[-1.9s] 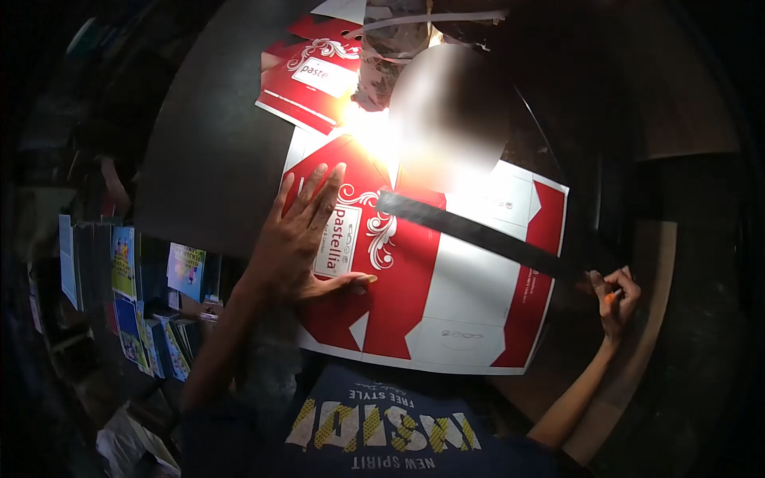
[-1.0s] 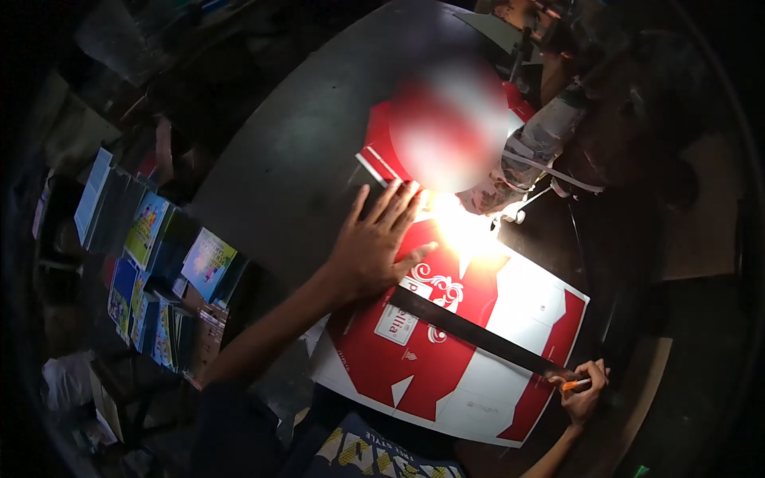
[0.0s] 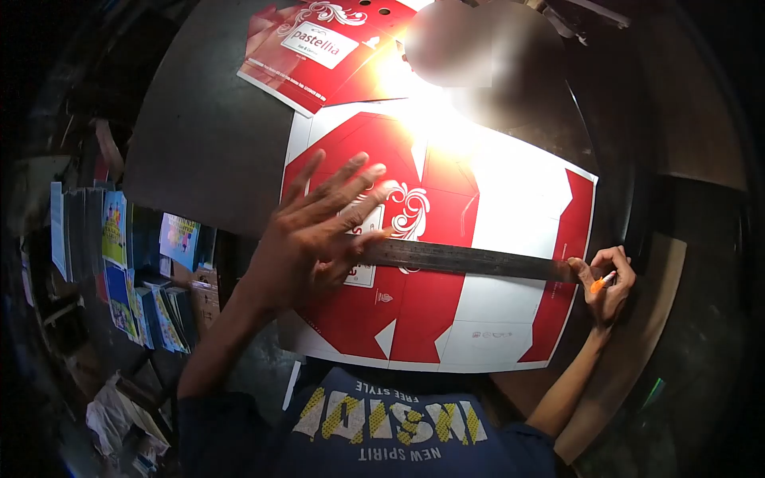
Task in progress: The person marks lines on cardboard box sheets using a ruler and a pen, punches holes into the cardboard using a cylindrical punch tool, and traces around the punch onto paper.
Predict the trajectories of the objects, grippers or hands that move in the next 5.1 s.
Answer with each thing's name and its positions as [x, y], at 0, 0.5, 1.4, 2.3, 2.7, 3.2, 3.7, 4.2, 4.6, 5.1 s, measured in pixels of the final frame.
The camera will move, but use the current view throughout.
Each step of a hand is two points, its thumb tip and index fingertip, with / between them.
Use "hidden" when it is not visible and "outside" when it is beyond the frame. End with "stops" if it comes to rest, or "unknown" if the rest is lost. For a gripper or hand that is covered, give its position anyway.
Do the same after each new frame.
steel ruler: [466, 261] [457, 253] [446, 250] [446, 252] [457, 246] [448, 245] stops
orange and white pen: [601, 283] [556, 311] [552, 310] [554, 312] [579, 245] [526, 213] stops
uncut red and white printed cardboard sheet: [442, 239] [429, 218] stops
left hand: [374, 248]/[388, 189] [381, 263]/[401, 236] [386, 254]/[397, 231] [387, 257]/[399, 232] [380, 250]/[390, 228] stops
right hand: [576, 261]/[598, 267] [519, 276]/[542, 250] [524, 270]/[542, 248] [527, 272]/[544, 250] [636, 242]/[577, 226] [462, 238]/[483, 215] [465, 224]/[475, 215] [461, 236]/[481, 219] [464, 233]/[484, 213] [465, 231]/[485, 213]

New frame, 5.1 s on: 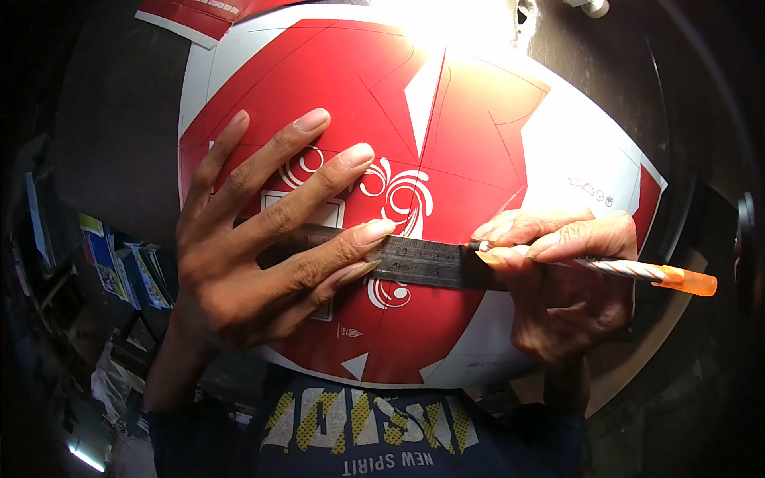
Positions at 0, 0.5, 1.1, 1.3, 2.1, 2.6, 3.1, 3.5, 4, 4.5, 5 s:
steel ruler: [448, 265] [433, 277] [495, 239] [519, 201] [474, 318] [488, 322] [485, 307] [487, 307] [490, 313] [548, 314] [702, 217]
orange and white pen: [600, 265] [604, 292] [648, 314] [644, 303] [592, 375] [653, 360] [626, 292] [628, 297] [630, 308] [691, 334] [638, 298]
uncut red and white printed cardboard sheet: [424, 209] [424, 209] [465, 192] [472, 180] [466, 163] [466, 163] [466, 163] [466, 163] [466, 163] [466, 163] [462, 147]
left hand: [346, 269]/[361, 233] [347, 266]/[364, 228] [352, 237]/[356, 3] [335, 239]/outside [356, 284]/[390, 253] [359, 291]/[389, 257] [359, 289]/[385, 249] [356, 290]/[385, 249] [359, 290]/[392, 253] [350, 270]/[387, 239] [347, 201]/[354, 57]
right hand: [486, 258]/[535, 249] [486, 261]/[520, 259] [634, 280]/[640, 282] [628, 280]/[638, 286] [562, 317]/[597, 293] [645, 342]/[658, 298] [513, 289]/[565, 273] [521, 291]/[571, 263] [517, 289]/[562, 266] [675, 318]/[665, 297] [626, 281]/[638, 294]

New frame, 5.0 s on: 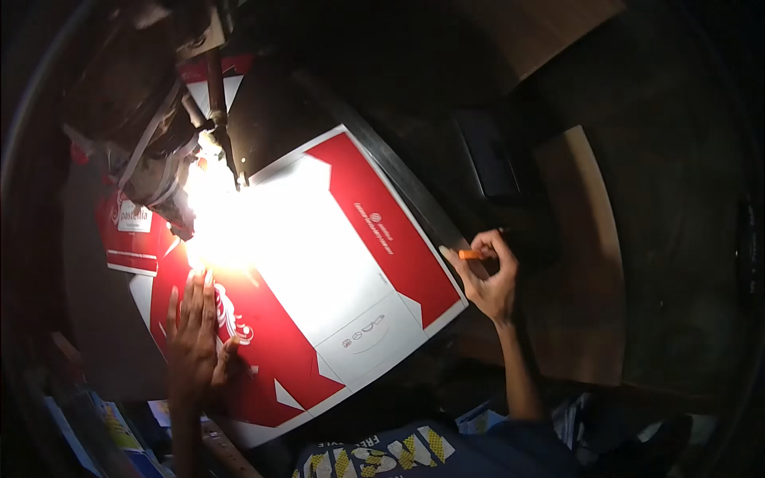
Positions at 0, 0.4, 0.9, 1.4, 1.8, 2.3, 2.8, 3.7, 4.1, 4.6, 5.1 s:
steel ruler: [400, 179] [424, 196] [424, 196] [424, 196] [424, 196] [424, 196] [424, 196] [424, 196] [424, 196] [424, 196] hidden
orange and white pen: [475, 255] [558, 222] [555, 199] [520, 161] [544, 168] [526, 178] [539, 166] [532, 167] [522, 169] [533, 271] [564, 317]
uncut red and white printed cardboard sheet: [293, 281] [252, 293] [257, 296] [257, 289] [257, 289] [257, 289] [257, 289] [257, 289] [257, 289] [268, 291] [287, 302]
left hand: [237, 335]/[209, 280] [223, 368]/[179, 330] [220, 359]/[181, 318] stops
right hand: [452, 257]/[472, 252] [531, 215]/[542, 210] [523, 205]/[546, 209] [525, 162]/[528, 126] [544, 162]/[544, 135] [532, 169]/[526, 134] [517, 166]/[531, 130] [533, 166]/[542, 122] [525, 167]/[532, 124] [513, 272]/[530, 253] [531, 301]/[534, 293]

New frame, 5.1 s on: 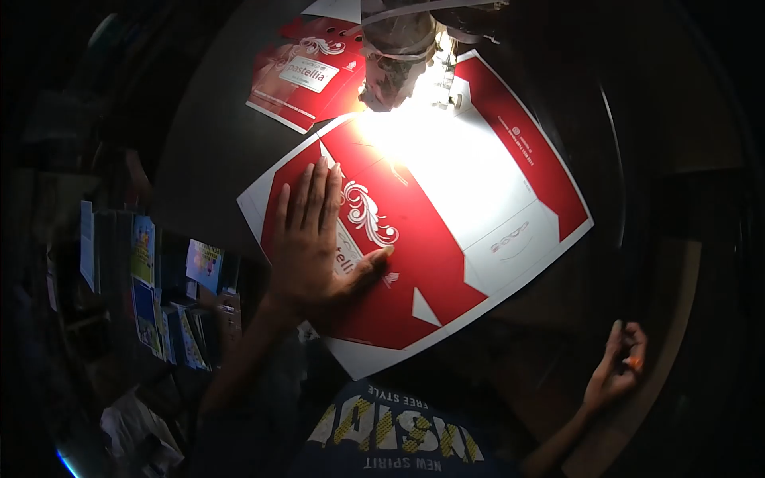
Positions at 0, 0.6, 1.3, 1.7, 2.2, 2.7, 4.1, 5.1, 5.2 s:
orange and white pen: [632, 362] [502, 377] [502, 374] [500, 374] [502, 376] [503, 374] [503, 374] [459, 183] [454, 183]
left hand: [383, 256]/[335, 173] [418, 257]/[374, 182] [419, 260]/[372, 184] [419, 259]/[375, 182] [421, 265]/[375, 185] [421, 258]/[377, 181] [423, 277]/[379, 186] [427, 266]/[368, 185] [428, 274]/[368, 186]
right hand: [617, 331]/[621, 327] [480, 352]/[494, 321] [483, 344]/[496, 321] [478, 345]/[495, 319] [477, 346]/[495, 319] [477, 346]/[495, 320] [477, 349]/[494, 319] [415, 192]/[418, 179] [412, 193]/[415, 180]

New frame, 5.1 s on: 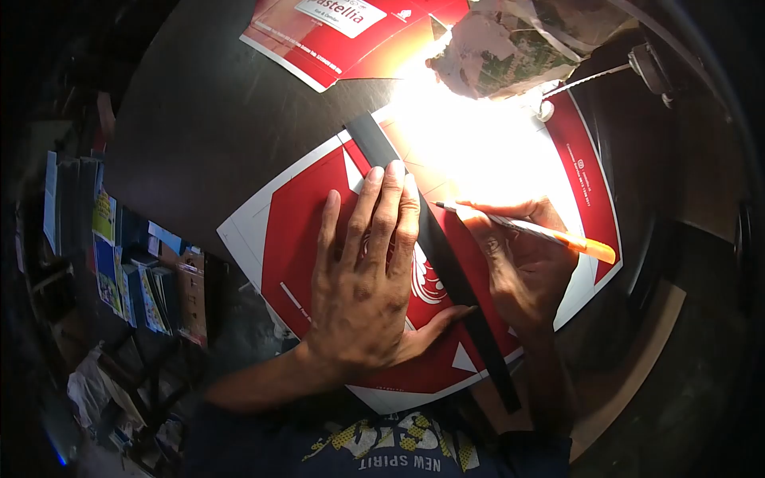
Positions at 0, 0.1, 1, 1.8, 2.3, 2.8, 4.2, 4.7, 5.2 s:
steel ruler: hidden hidden hidden hidden hidden hidden hidden [492, 287] [491, 306]
orange and white pen: [532, 229] [528, 229] [554, 352] [492, 403] [590, 366] [595, 353] hidden [629, 359] [629, 347]
die-cut red and white box blank with holes: [347, 30] [347, 30] [347, 30] [347, 30] outside [292, 45] [275, 237] [351, 209] [351, 209]
narrow black metal strip: [445, 263] [443, 266] [418, 269] [422, 279] [608, 233] [602, 164] [602, 164] hidden hidden
left hand: [461, 310]/[408, 194] [458, 315]/[408, 196] [445, 310]/[415, 200] [388, 265]/[372, 197] [322, 48]/outside [170, 151]/[158, 123] [202, 334]/[177, 299] [218, 274]/[166, 241] [359, 280]/[345, 257]
right hand: [471, 220]/[479, 204] [468, 223]/[477, 206] [509, 334]/[516, 328] [480, 401]/[505, 381] [586, 363]/[603, 349] [580, 345]/[598, 346] [617, 362]/[621, 349] [615, 343]/[627, 353] [608, 334]/[626, 341]

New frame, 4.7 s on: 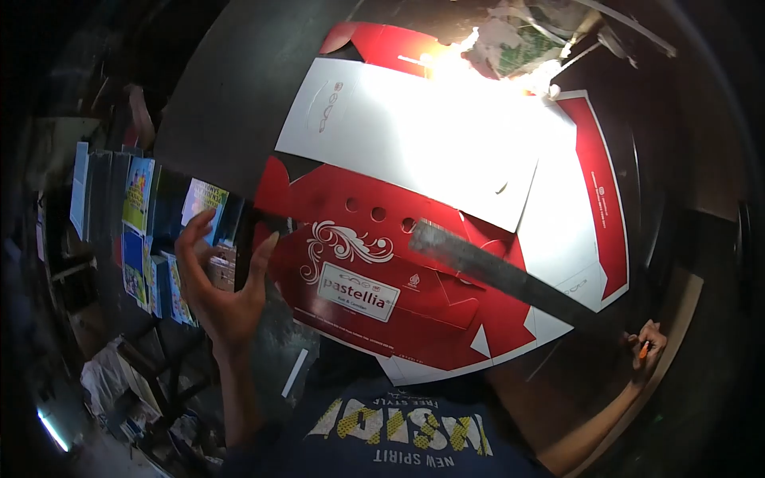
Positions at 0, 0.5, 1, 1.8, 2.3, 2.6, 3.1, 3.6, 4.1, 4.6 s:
steel ruler: [514, 281] [513, 287] [510, 291] [510, 296] [508, 295] [527, 298] [479, 260] [447, 259] [449, 260] [520, 238]
orange and white pen: [644, 350] [643, 338] [644, 342] [645, 341] [645, 341] [645, 348] [623, 335] [623, 329] [624, 327] [632, 336]
left hand: [271, 243]/[225, 210] [399, 250]/[388, 227] [396, 250]/[389, 227] [394, 254]/[389, 230] [397, 254]/[388, 229] [327, 220]/[311, 207] [304, 227]/[299, 203] [313, 231]/[307, 207] [312, 228]/[305, 208] [281, 256]/[260, 238]
right hand: [631, 333]/[643, 345] [624, 325]/[641, 333] [630, 328]/[642, 339] [629, 329]/[643, 338] [627, 331]/[642, 339] [631, 333]/[642, 341] [606, 318]/[619, 320] [604, 310]/[622, 323] [602, 311]/[623, 324] [599, 294]/[614, 312]

